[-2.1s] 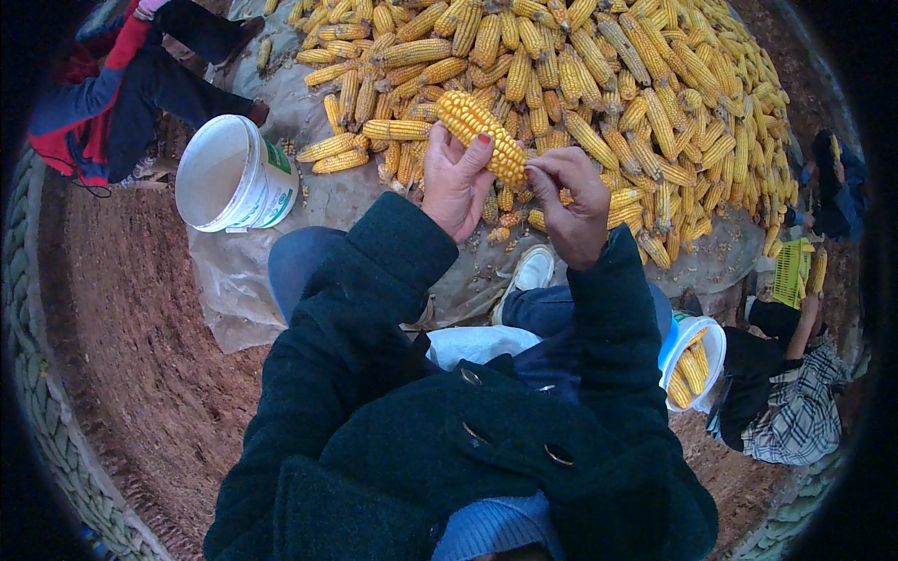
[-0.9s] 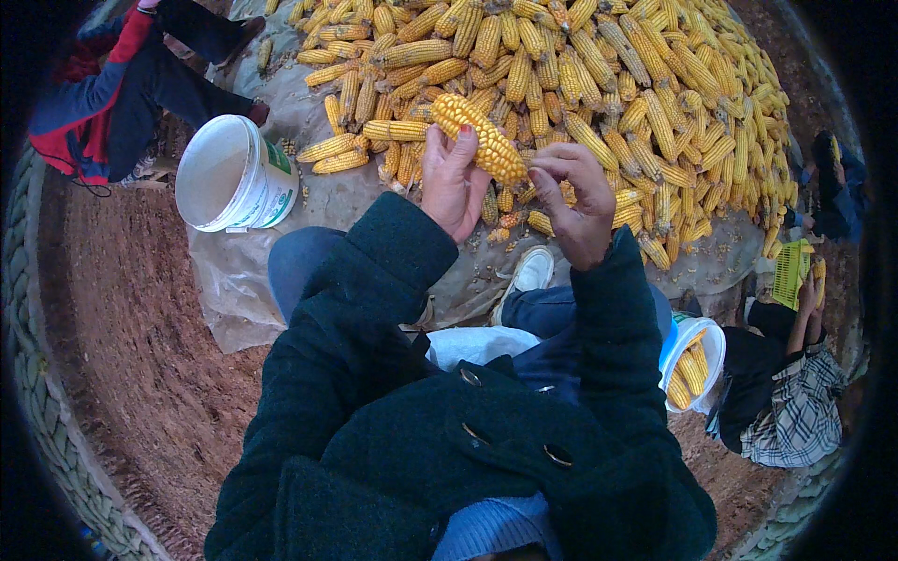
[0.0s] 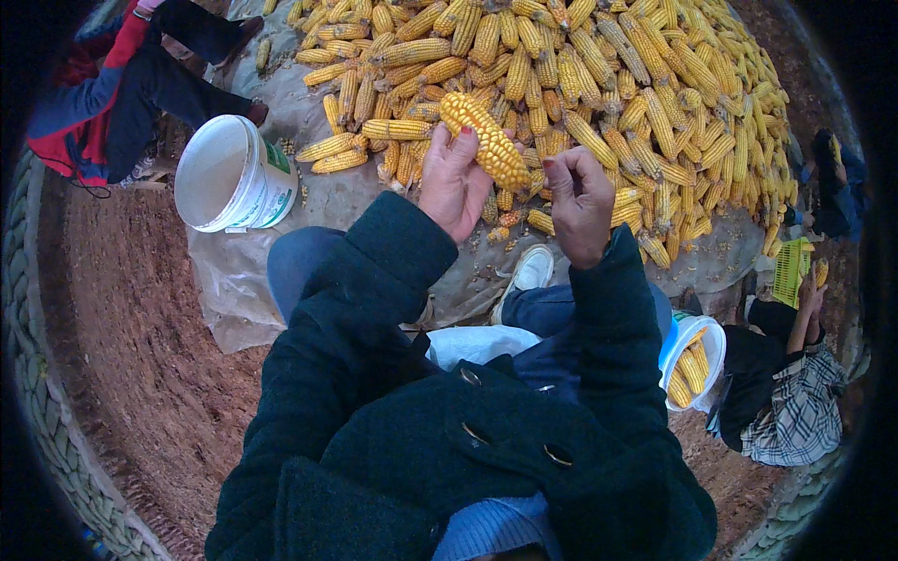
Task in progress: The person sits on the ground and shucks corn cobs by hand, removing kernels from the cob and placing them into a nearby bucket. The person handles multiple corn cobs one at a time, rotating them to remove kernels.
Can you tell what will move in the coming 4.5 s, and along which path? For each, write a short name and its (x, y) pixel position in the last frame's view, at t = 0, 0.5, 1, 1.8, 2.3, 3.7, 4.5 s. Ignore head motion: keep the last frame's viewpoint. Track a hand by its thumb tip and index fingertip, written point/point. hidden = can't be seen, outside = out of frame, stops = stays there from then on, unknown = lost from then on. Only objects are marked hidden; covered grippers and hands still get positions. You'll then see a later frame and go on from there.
left hand: (464, 129)/(480, 118) (442, 121)/(479, 115) (462, 126)/(484, 118) (443, 119)/(483, 123) (451, 124)/(482, 117) (460, 128)/(480, 110) (446, 124)/(475, 112)
right hand: (546, 164)/(550, 168) (521, 178)/(524, 158) (524, 179)/(526, 172) (522, 176)/(527, 170) (519, 179)/(519, 176) (522, 179)/(528, 175) (539, 172)/(538, 158)

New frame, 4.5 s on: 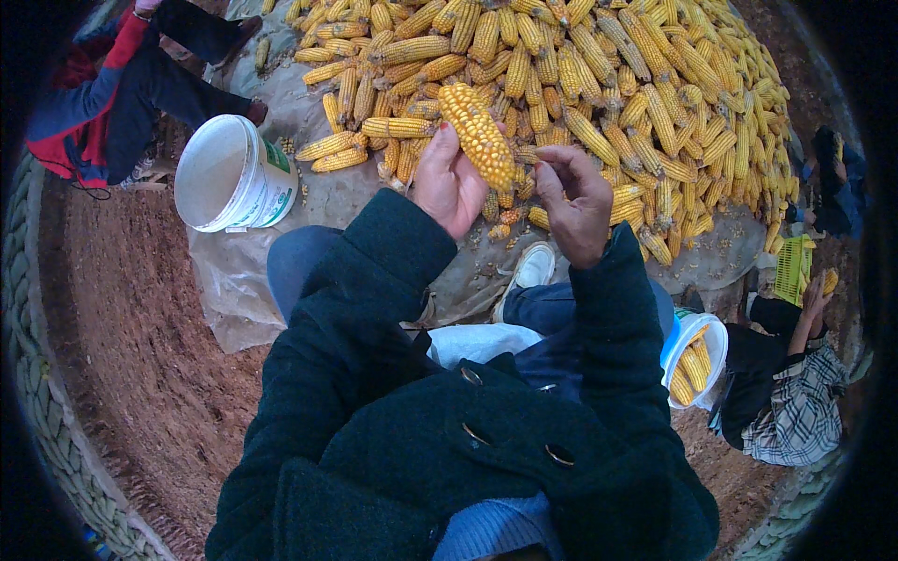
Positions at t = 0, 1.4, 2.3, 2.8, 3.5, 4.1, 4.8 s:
left hand: (445, 121)/(474, 109) (456, 125)/(482, 111) (450, 125)/(483, 114) (437, 118)/(465, 110) (482, 135)/(476, 113) (469, 125)/(470, 113) (469, 126)/(480, 115)
right hand: (539, 169)/(537, 156) (522, 174)/(525, 164) (519, 170)/(518, 168) (522, 177)/(527, 160) (532, 167)/(536, 149) (537, 162)/(541, 156) (526, 168)/(526, 165)

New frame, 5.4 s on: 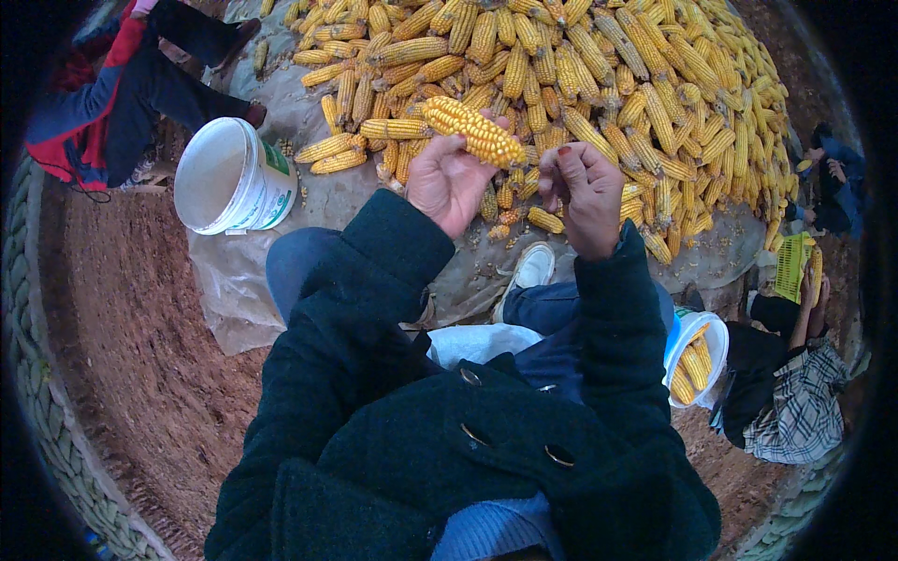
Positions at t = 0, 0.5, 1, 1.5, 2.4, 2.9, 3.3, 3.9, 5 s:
yellow corn cob: (474, 132) (466, 134) (486, 125) (529, 139) (531, 152) (529, 165) (506, 137) (531, 158) (523, 156)
left hand: (459, 129)/(477, 112) (442, 120)/(458, 109) (473, 136)/(444, 99) (504, 149)/(507, 127) (516, 182)/(509, 133) (493, 145)/(508, 149) (455, 122)/(490, 131) (478, 130)/(525, 153) (485, 132)/(526, 167)
right hand: (566, 147)/(552, 161) (578, 147)/(564, 159) (534, 165)/(534, 142) (570, 148)/(570, 124) (597, 145)/(594, 138) (610, 149)/(606, 157) (593, 150)/(589, 165) (585, 149)/(577, 134) (575, 148)/(571, 137)

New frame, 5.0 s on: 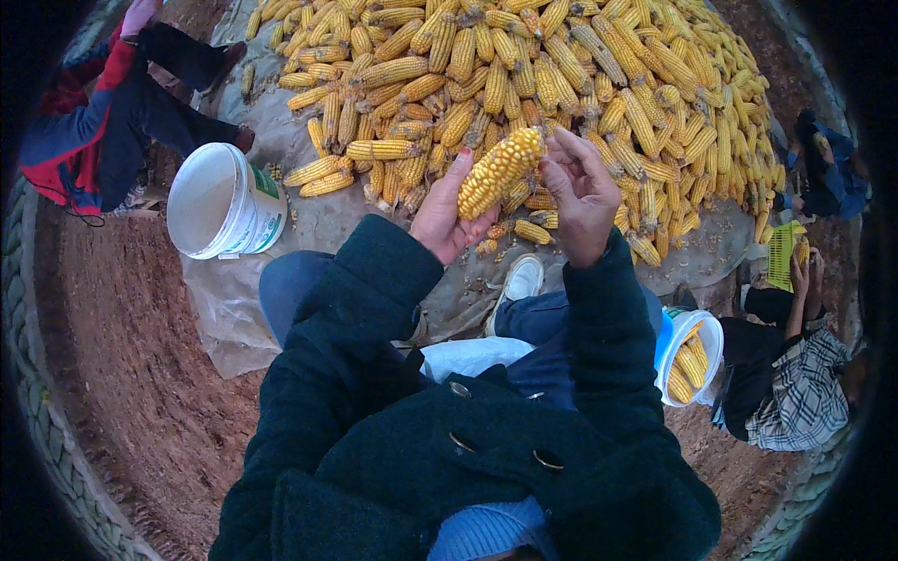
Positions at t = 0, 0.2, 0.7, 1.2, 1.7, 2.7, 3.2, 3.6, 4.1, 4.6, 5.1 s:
yellow corn cob: (501, 171) (508, 181) (516, 187) (503, 161) (502, 164) (504, 167) (499, 167) (498, 167) (503, 176) (503, 172) (505, 179)
left hand: (464, 150)/(505, 181) (472, 153)/(506, 190) (481, 157)/(511, 196) (476, 161)/(484, 164) (493, 185)/(474, 152) (472, 159)/(480, 157) (473, 164)/(476, 153) (474, 167)/(475, 154) (474, 160)/(484, 170) (463, 151)/(485, 165) (469, 154)/(489, 172)
right hand: (551, 160)/(547, 150) (558, 158)/(550, 152) (574, 155)/(563, 159) (566, 155)/(559, 141) (565, 157)/(556, 143) (574, 156)/(567, 151) (563, 154)/(555, 147) (560, 159)/(557, 156) (560, 160)/(560, 163) (562, 157)/(552, 154) (559, 158)/(551, 164)

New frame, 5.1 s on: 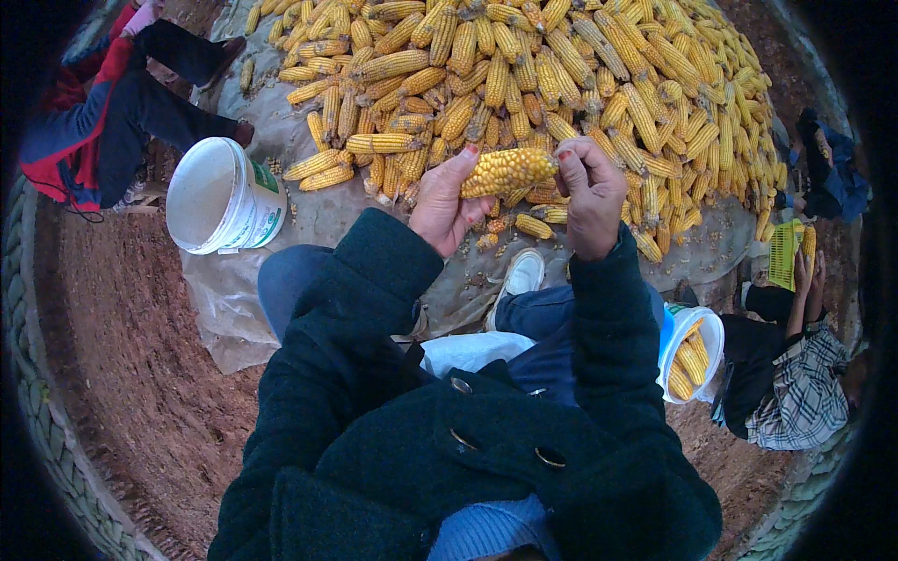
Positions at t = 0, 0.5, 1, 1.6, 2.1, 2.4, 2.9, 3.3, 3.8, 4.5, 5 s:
yellow corn cob: (507, 173) (506, 170) (505, 170) (503, 166) (500, 158) (482, 149) (470, 143) (472, 144) (496, 157) stops
left hand: (470, 147)/(490, 165) (466, 145)/(490, 163) (464, 145)/(489, 163) (461, 144)/(483, 158) (453, 140)/(478, 151) (439, 134)/(470, 140) (425, 132)/(463, 138) (430, 132)/(462, 137) (453, 144)/(468, 148) (478, 163)/(452, 131) (476, 160)/(457, 127)
right hand: (561, 152)/(553, 158) (565, 148)/(551, 150) (564, 153)/(559, 153) (559, 154)/(559, 149) (564, 151)/(558, 150) (548, 161)/(545, 164) (539, 183)/(529, 156) (537, 167)/(543, 121) (554, 156)/(545, 136) (554, 158)/(555, 152) (561, 157)/(556, 152)

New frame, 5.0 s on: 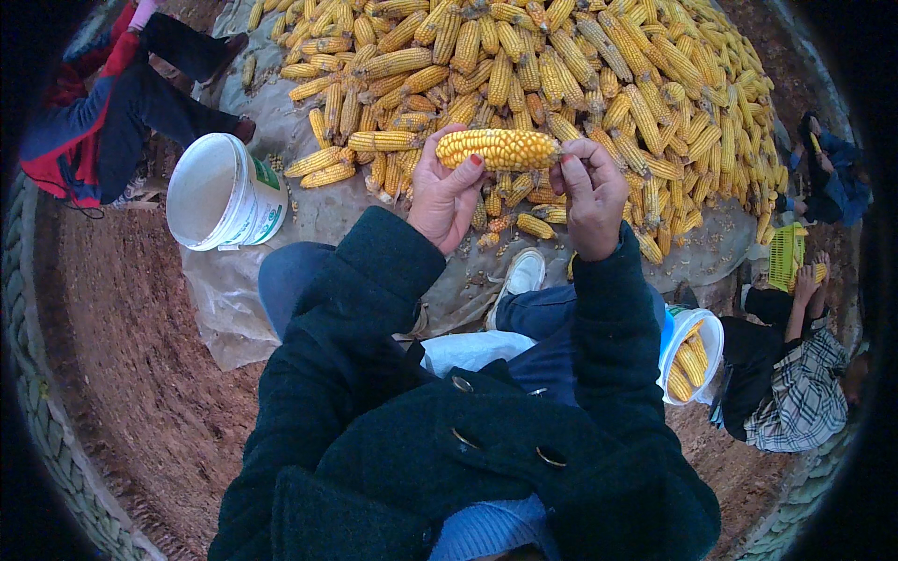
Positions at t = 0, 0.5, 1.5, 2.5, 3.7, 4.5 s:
yellow corn cob: (497, 150) (481, 141) (493, 157) (496, 156) (496, 157) (502, 171)
left hand: (480, 159)/(460, 125) (468, 152)/(449, 130) (500, 178)/(471, 135) (493, 172)/(468, 130) (483, 160)/(469, 125) (514, 199)/(497, 147)
right hand: (565, 157)/(560, 152) (557, 160)/(558, 159) (542, 164)/(541, 142) (554, 151)/(563, 134) (561, 153)/(553, 147) (528, 181)/(530, 151)

